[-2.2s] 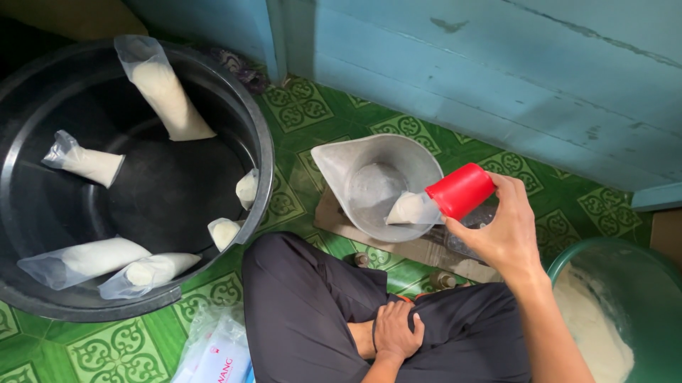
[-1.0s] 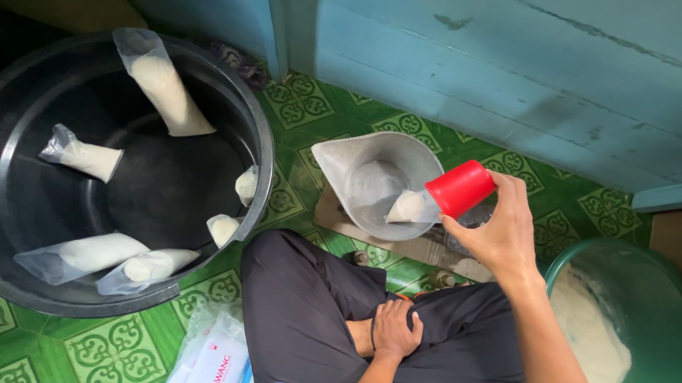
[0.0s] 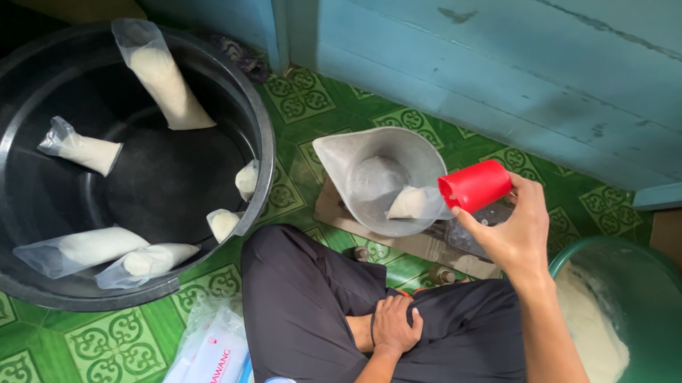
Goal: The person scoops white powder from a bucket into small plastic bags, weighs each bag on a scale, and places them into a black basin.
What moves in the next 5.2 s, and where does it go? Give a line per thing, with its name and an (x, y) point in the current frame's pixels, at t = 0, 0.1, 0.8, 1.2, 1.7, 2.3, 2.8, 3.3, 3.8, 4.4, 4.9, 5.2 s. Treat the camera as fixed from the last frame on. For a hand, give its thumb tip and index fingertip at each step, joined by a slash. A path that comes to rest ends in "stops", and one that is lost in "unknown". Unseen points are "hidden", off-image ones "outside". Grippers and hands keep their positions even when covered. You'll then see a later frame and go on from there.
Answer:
red plastic cup: (474, 187) (476, 188) (473, 188) (472, 187) (471, 187) (470, 190) (526, 226) (612, 307) (562, 316) stops
left hand: (417, 308)/(413, 301) (417, 309)/(413, 301) (417, 310)/(413, 301) (416, 309)/(413, 301) (416, 309)/(413, 301) (417, 309)/(413, 301) (418, 314)/(415, 301) (421, 313)/(420, 296) (435, 312)/(429, 299) (433, 311)/(428, 298) (424, 313)/(421, 297) (418, 305)/(414, 300)
right hand: (459, 212)/(502, 176) (461, 213)/(504, 177) (458, 216)/(502, 174) (457, 216)/(502, 173) (455, 215)/(499, 173) (454, 218)/(501, 176) (542, 236)/(550, 219) (620, 306)/(615, 315) (571, 300)/(578, 327) (634, 367)/(612, 361) (498, 243)/(505, 236) (457, 216)/(452, 208)

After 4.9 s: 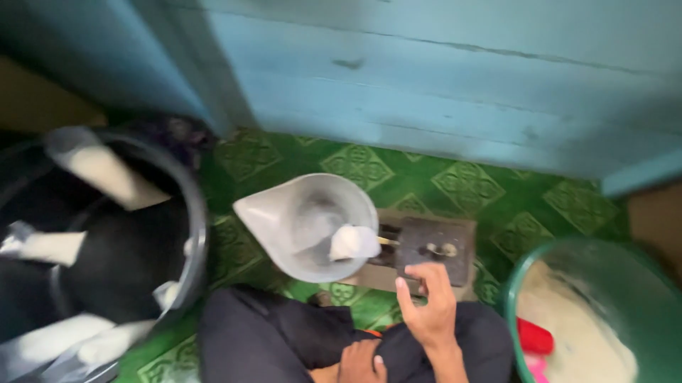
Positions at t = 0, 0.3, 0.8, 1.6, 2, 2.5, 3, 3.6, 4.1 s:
small clear plastic bag of white powder: (354, 244) (345, 246) (320, 248) (292, 370) (306, 380) outside outside outside outside
left hand: (382, 358)/(380, 340) (375, 350)/(376, 343) (371, 349)/(372, 346) outside/(284, 368) outside outside outside outside/(278, 380) outside/(266, 359)
right hand: (402, 282)/(407, 274) (362, 260)/(358, 253) (327, 250)/(314, 252) outside outside outside outside outside/(283, 367) outside

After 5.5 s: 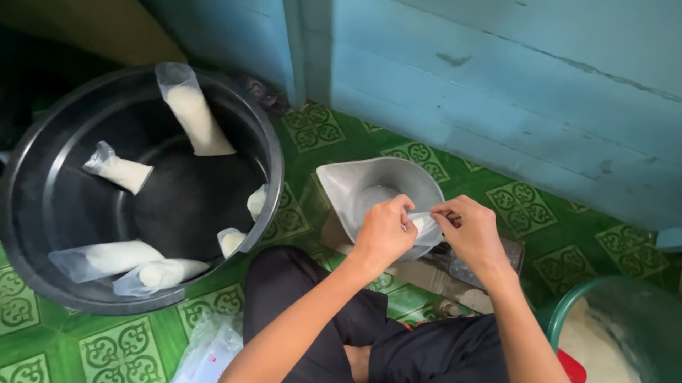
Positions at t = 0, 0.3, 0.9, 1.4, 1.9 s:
left hand: (406, 224)/(410, 213) (416, 226)/(417, 205) (425, 226)/(419, 198) (428, 232)/(418, 197) (437, 358)/(441, 339)
right hand: (439, 216)/(434, 211) (442, 217)/(438, 212) (440, 230)/(452, 204) (444, 220)/(446, 209) (440, 242)/(441, 231)

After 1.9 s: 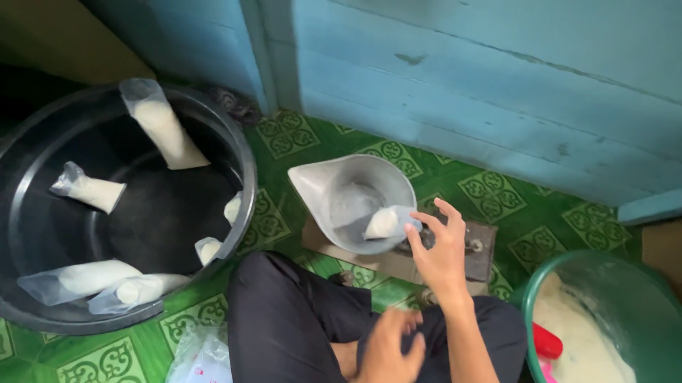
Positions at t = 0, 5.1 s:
red plastic cup: (547, 342) (460, 211)
left hand: (417, 340)/(420, 321) outside/(435, 379)
right hand: (409, 228)/(410, 218) (455, 229)/(484, 198)

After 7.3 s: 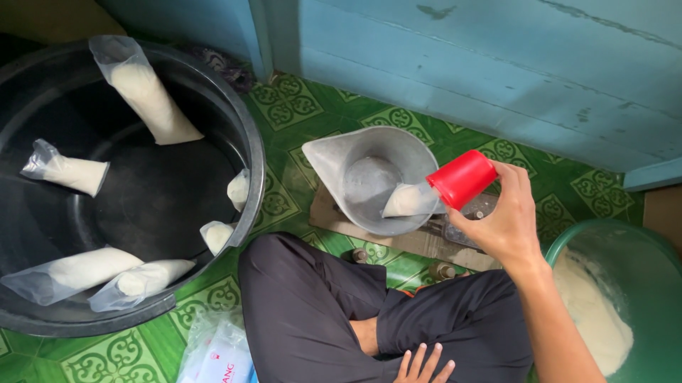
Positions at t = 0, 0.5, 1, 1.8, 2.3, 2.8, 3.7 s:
red plastic cup: (462, 179) (460, 178) (460, 178) (459, 177) (464, 177) (522, 200) (603, 302)
left hand: outside/(453, 357) outside/(454, 357) outside/(454, 359) outside/(454, 359) outside/(455, 359) outside/(454, 358) (448, 369)/(455, 360)
right hand: (451, 210)/(488, 164) (452, 208)/(486, 163) (451, 208)/(486, 163) (450, 208)/(485, 161) (455, 207)/(492, 164) (535, 211)/(537, 189) (586, 302)/(599, 306)

